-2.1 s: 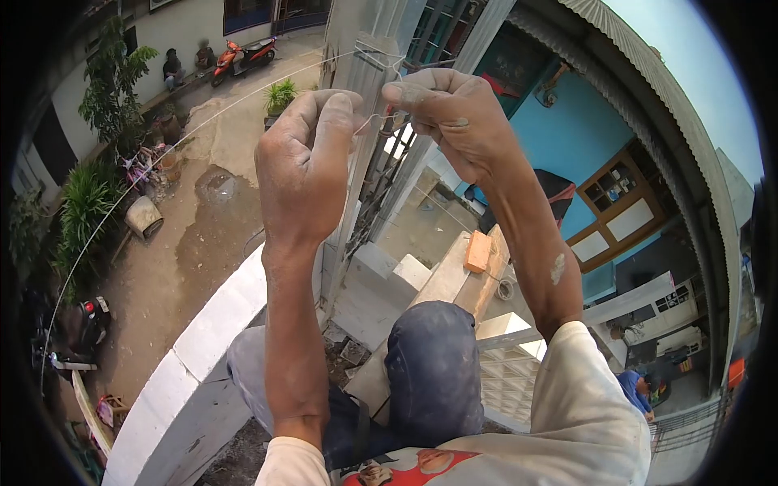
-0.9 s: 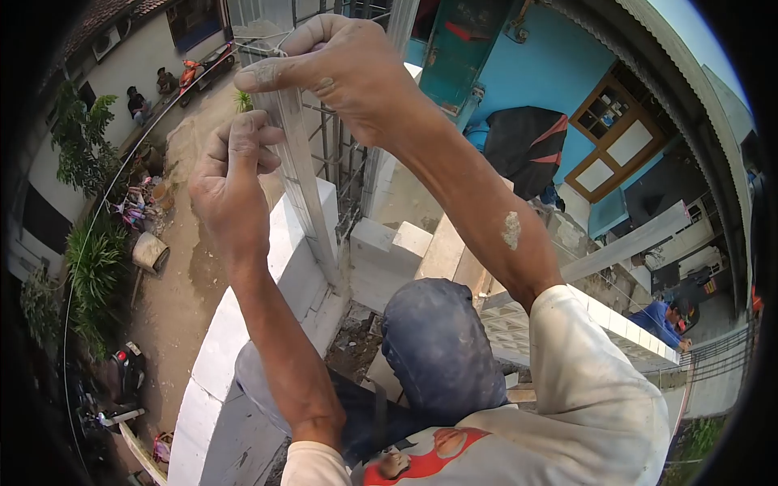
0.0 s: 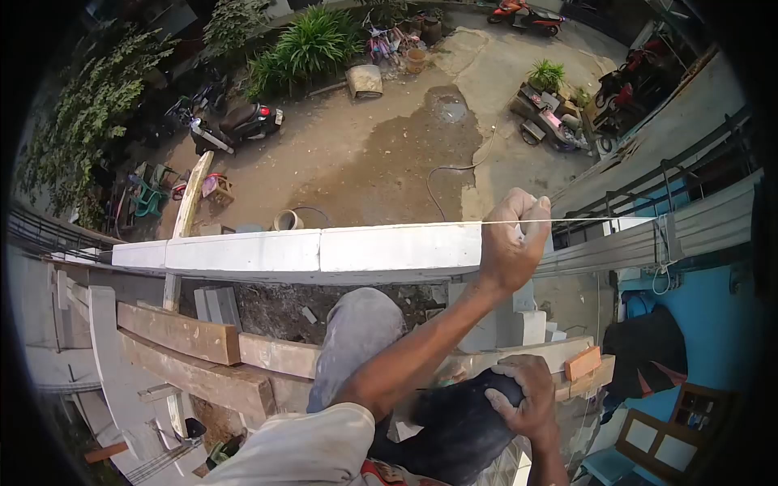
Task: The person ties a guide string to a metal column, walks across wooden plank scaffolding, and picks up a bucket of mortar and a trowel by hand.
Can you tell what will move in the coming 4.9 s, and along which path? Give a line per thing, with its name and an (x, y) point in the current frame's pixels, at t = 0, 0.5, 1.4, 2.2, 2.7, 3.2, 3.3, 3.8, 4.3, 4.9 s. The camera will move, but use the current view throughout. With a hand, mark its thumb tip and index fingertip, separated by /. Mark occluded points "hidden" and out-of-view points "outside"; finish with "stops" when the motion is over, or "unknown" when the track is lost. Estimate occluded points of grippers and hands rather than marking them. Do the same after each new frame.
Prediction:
left hand: (542, 210)/(533, 230) (347, 455)/(347, 446) outside outside (104, 446)/(109, 448) unknown
right hand: (490, 397)/(499, 378) (481, 448)/(478, 426) (64, 404)/(69, 383) (95, 376)/(110, 367) unknown

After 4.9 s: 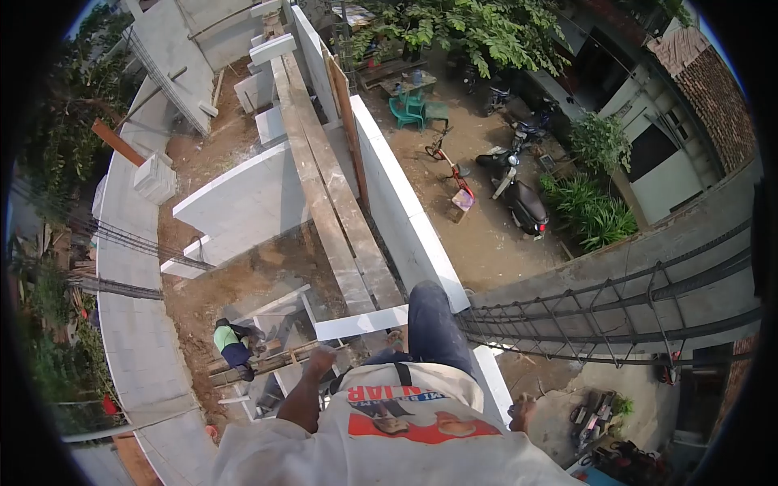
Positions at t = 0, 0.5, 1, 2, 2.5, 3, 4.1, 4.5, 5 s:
short flat brown wooden stick: hidden hidden hidden (347, 84) (347, 84) (347, 84) (347, 84) (339, 71) (325, 79)
left hand: (336, 357)/(335, 357) (320, 323)/(320, 320) (283, 230)/(283, 231) (264, 138)/(265, 141) (257, 114)/(257, 116) (244, 92)/(245, 93) (265, 59)/(265, 61) (267, 57)/(267, 59) (280, 51)/(281, 53)
right hand: (524, 393)/(520, 398) (429, 316)/(432, 308) (408, 211)/(409, 210) (335, 101)/(340, 108) (326, 65)/(330, 74) (328, 43)/(333, 49) (329, 41)/(334, 45) (326, 31)/(330, 37) (317, 46)/(317, 50)

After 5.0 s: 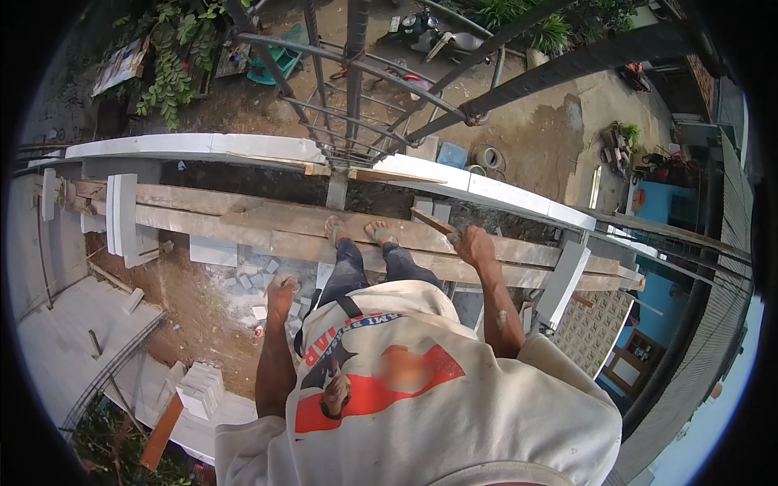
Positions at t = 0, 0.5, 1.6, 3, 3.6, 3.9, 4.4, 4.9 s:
short flat brown wooden stick: (435, 224) (430, 245) (435, 202) (415, 167) stops
left hand: (293, 280)/(293, 277) (298, 289)/(298, 285) (379, 280)/(350, 277) (364, 278)/(346, 275) (316, 297)/(314, 293) (315, 306)/(310, 304) (317, 307)/(313, 305) (315, 297)/(312, 294)
right hand: (449, 234)/(463, 240) (444, 255)/(451, 262) (438, 216)/(438, 217) (424, 245)/(421, 243) (414, 228)/(414, 231) (409, 241)/(406, 238) (414, 222)/(412, 213) (419, 241)/(415, 230)

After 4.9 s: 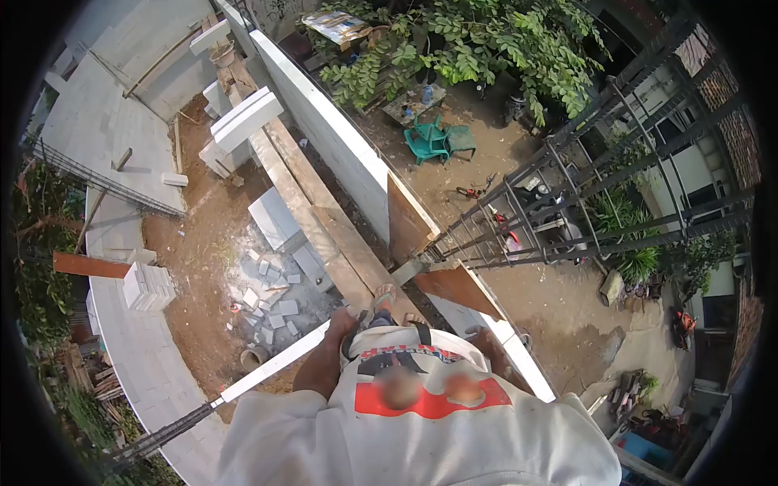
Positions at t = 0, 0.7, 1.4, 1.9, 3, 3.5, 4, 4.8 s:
left hand: (356, 319)/(354, 316) (354, 325)/(355, 321) (362, 327)/(362, 324) (357, 336)/(353, 337) (359, 345)/(356, 346) (353, 350)/(352, 349) (358, 344)/(357, 344) (361, 340)/(361, 339)
right hand: (465, 343)/(466, 334) (461, 374)/(465, 369) (477, 367)/(469, 366) (471, 338)/(469, 340) (474, 341)/(467, 336) (467, 340)/(462, 338) (472, 333)/(464, 333) (469, 329)/(463, 326)

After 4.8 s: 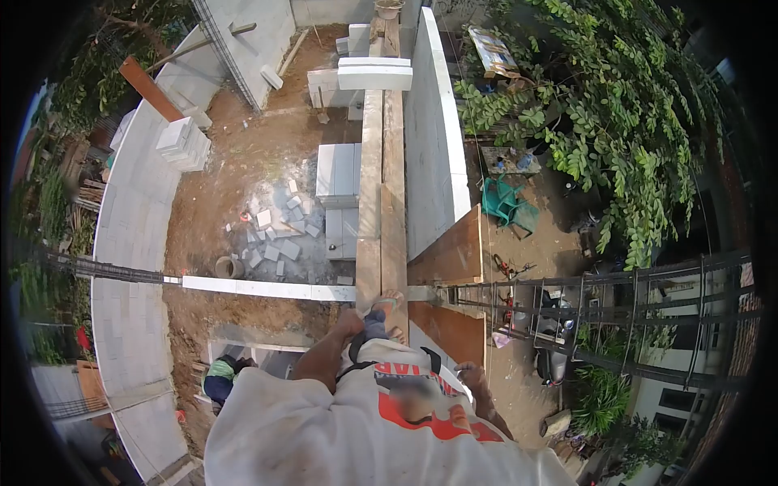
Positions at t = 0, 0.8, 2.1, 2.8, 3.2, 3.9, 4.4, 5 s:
left hand: (363, 324)/(361, 323) (359, 331)/(355, 330) (332, 342)/(330, 342) (340, 328)/(341, 330) (411, 288)/(411, 279) (586, 311)/(593, 298) (570, 289)/(558, 288) (566, 284)/(558, 277)
right hand: (461, 374)/(457, 369) (457, 376)/(455, 373) (454, 339)/(451, 336) (460, 347)/(461, 341) (458, 378)/(460, 374) (411, 376)/(410, 383) (404, 375)/(417, 386) (401, 372)/(412, 380)

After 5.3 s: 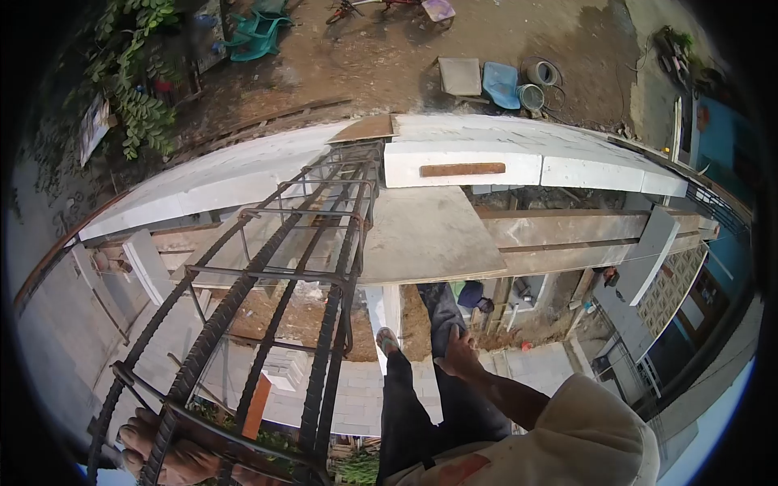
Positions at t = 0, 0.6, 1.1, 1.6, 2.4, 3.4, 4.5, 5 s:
left hand: (134, 446)/(138, 432) (127, 436)/(129, 432) (146, 439)/(144, 441) (152, 482)/(142, 472) (300, 371)/(296, 366) (304, 390)/(304, 382) (335, 427)/(338, 424) (321, 417)/(320, 410)
right hand: (438, 361)/(459, 326) (436, 359)/(460, 324) (465, 354)/(472, 342) (504, 378)/(509, 362) (497, 406)/(496, 397) (487, 395)/(494, 375) (391, 404)/(384, 390) (274, 350)/(238, 331)

